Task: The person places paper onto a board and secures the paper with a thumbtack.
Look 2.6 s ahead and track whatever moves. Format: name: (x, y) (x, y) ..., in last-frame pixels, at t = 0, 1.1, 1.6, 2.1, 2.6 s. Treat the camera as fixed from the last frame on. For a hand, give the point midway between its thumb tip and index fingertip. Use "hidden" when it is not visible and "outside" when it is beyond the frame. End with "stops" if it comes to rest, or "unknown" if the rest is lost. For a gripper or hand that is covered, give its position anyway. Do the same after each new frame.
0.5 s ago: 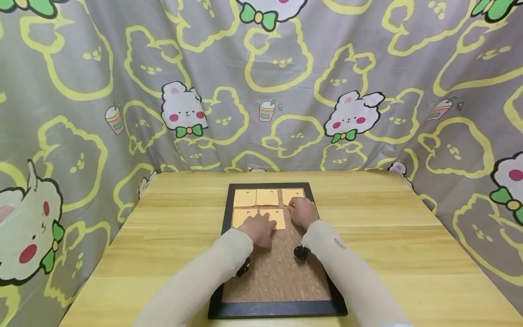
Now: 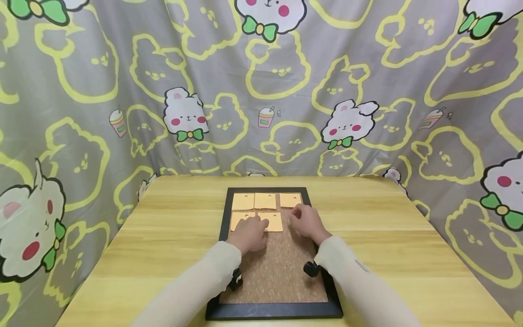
left hand: (265, 234) (230, 223) (231, 227) unknown
right hand: (292, 217) (320, 228) (318, 229) (311, 228) (309, 225)

